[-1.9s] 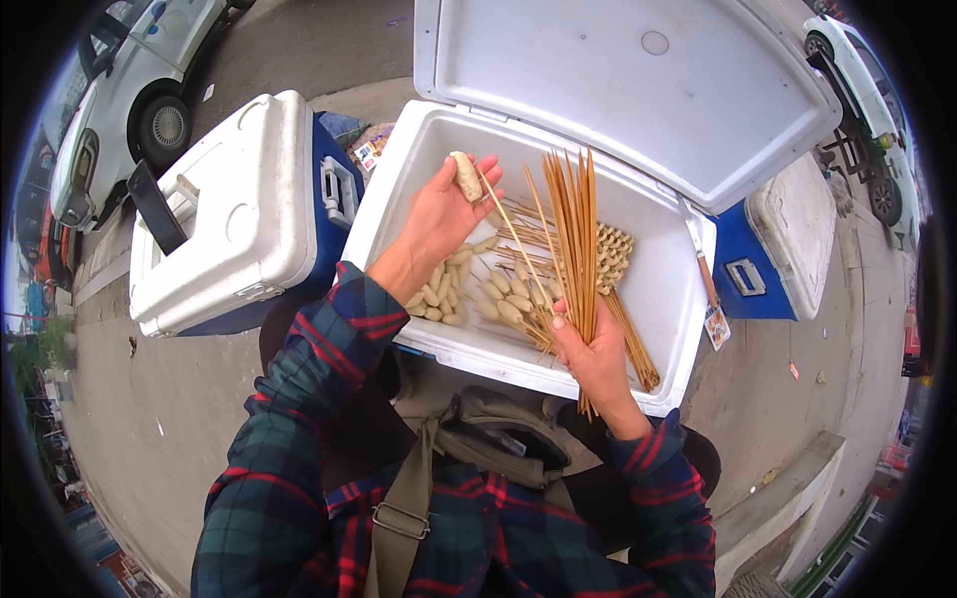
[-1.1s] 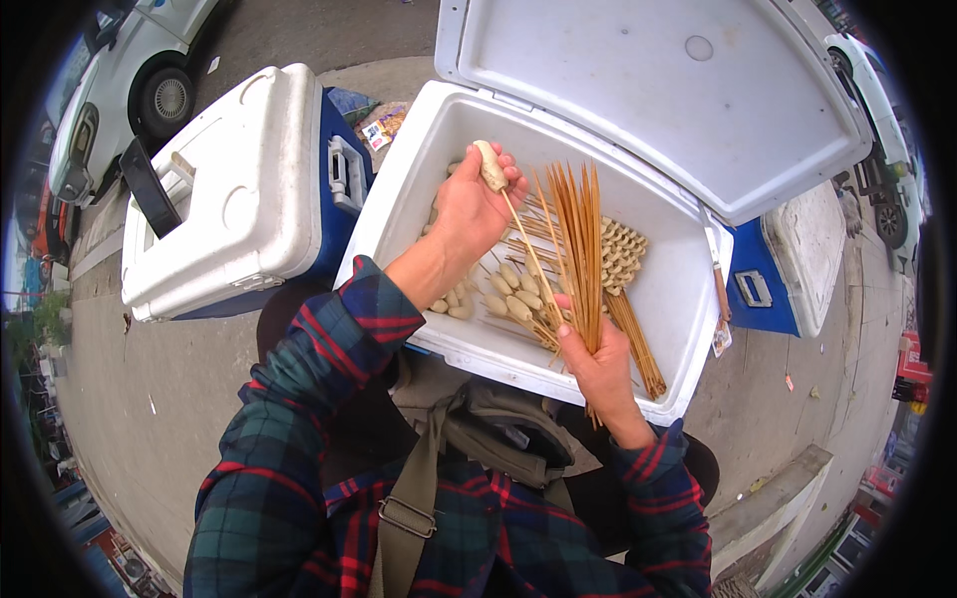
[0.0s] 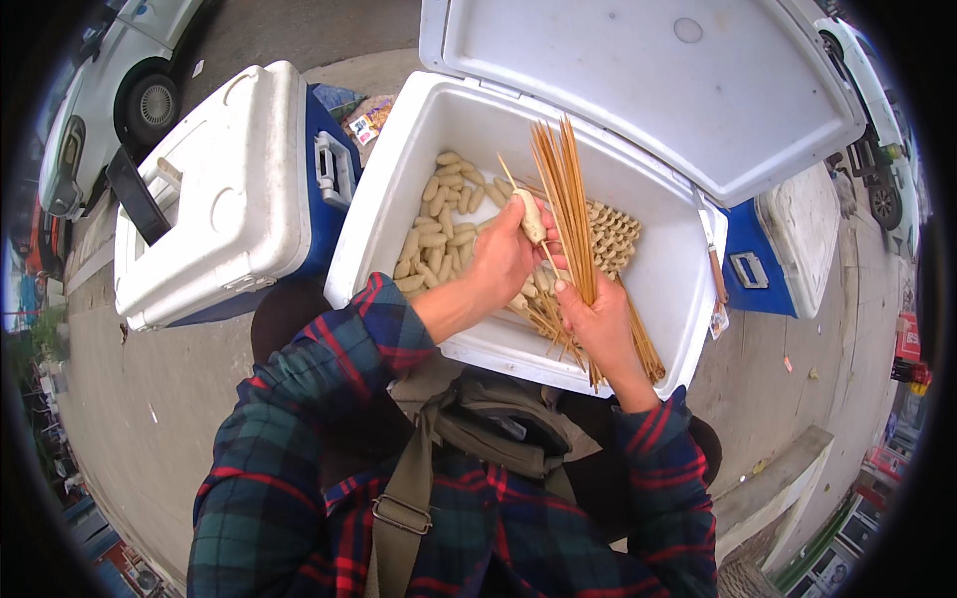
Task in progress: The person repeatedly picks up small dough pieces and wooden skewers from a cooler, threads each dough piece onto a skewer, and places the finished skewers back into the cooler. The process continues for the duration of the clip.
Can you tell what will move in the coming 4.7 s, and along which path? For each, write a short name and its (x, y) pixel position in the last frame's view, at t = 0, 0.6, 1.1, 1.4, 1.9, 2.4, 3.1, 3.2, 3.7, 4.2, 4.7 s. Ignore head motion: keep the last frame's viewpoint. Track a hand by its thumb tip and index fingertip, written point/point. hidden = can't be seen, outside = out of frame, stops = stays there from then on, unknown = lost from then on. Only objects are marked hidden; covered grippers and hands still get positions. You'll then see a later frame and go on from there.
bundle of wooden skewers: (576, 242) (575, 274) (584, 272) (613, 252) (577, 273) (571, 273) (578, 265) (579, 261) (581, 250) (592, 281) (599, 281)
pale oblong dough piece: hidden hidden hidden (499, 175) (467, 160) (469, 154) (491, 172) (494, 174) (532, 224) hidden hidden
single wooden skewer: hidden hidden hidden (582, 236) (534, 258) (526, 261) (534, 262) (534, 261) (550, 269) hidden hidden
left hand: (516, 190)/(542, 203) (471, 199)/(473, 196) (472, 206)/(477, 195) (498, 172)/(502, 164) (447, 135)/(477, 141) (446, 131)/(473, 137) (469, 148)/(496, 159) (474, 150)/(499, 162) (519, 197)/(542, 212) (486, 197)/(493, 190) (494, 195)/(491, 188)
right hand: (561, 283)/(558, 269) (589, 313)/(598, 316) (588, 313)/(587, 323) (599, 287)/(589, 276) (562, 322)/(556, 291) (555, 324)/(549, 293) (553, 315)/(550, 285) (554, 312)/(551, 282) (557, 289)/(550, 270) (603, 314)/(610, 324) (608, 316)/(617, 324)

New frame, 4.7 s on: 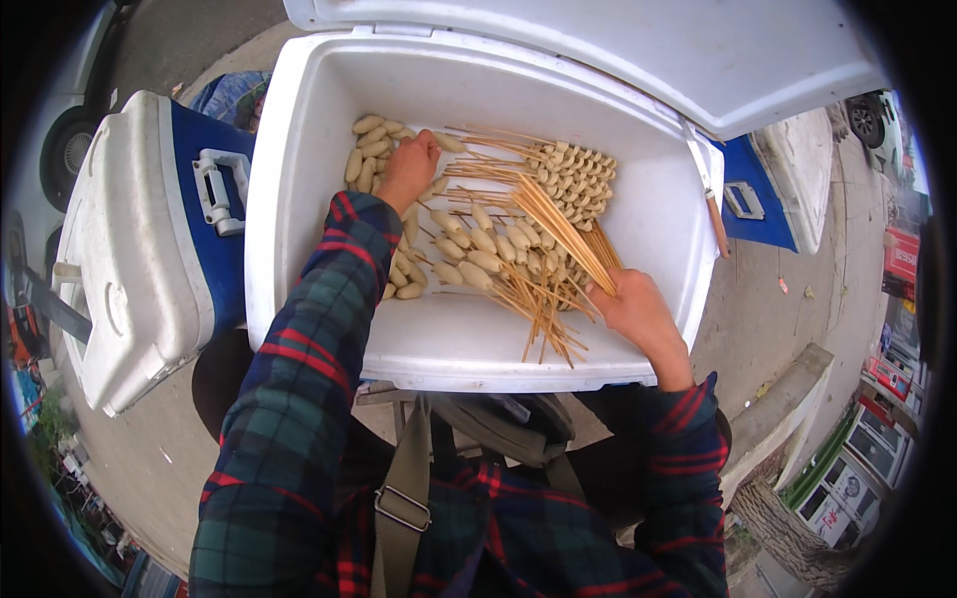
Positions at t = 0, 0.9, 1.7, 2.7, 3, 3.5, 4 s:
bundle of wooden skewers: (574, 242) (553, 262) (540, 251) (532, 229) (592, 221) (563, 248) (649, 252)
pale oblong dough piece: hidden (380, 120) (399, 135) (459, 182) (503, 176) hidden hidden
single wooden skewer: hidden (484, 232) (488, 249) (493, 244) (558, 230) hidden hidden
left hand: (435, 151)/(431, 143) (347, 102)/(383, 92) (369, 115)/(398, 116) (432, 157)/(460, 160) (426, 136)/(438, 137) (426, 184)/(422, 177) (416, 184)/(405, 175)
right hand: (590, 285)/(602, 291) (535, 328)/(524, 286) (523, 308)/(519, 281) (506, 269)/(502, 243) (586, 275)/(577, 268) (582, 285)/(594, 294) (637, 246)/(622, 229)

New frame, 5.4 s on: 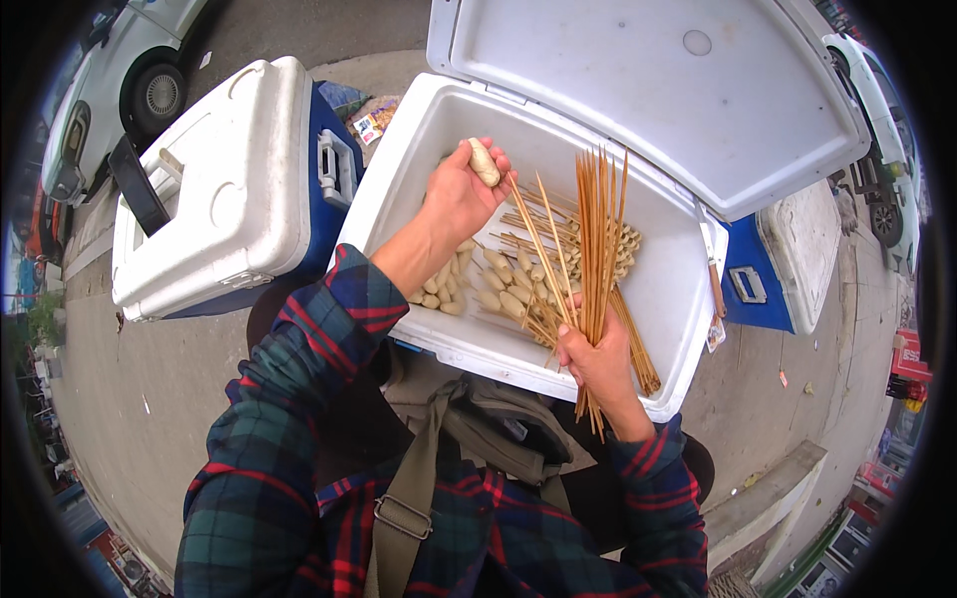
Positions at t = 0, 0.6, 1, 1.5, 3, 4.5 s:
bundle of wooden skewers: (595, 284) (594, 282) (591, 277) (584, 267) (622, 266) (590, 273)
pale oblong dough piece: (483, 161) (489, 168) (498, 181) (506, 194) hidden hidden
single wooden skewer: hidden hidden hidden hidden (597, 247) (549, 260)
left hand: (462, 140)/(487, 142) (471, 146)/(494, 150) (482, 159)/(504, 165) (491, 175)/(511, 181) (447, 231)/(451, 229) (511, 154)/(515, 149)
right hand: (562, 325)/(568, 304) (560, 322)/(564, 312) (556, 317)/(561, 307) (551, 306)/(549, 281) (605, 295)/(596, 296) (567, 312)/(565, 283)

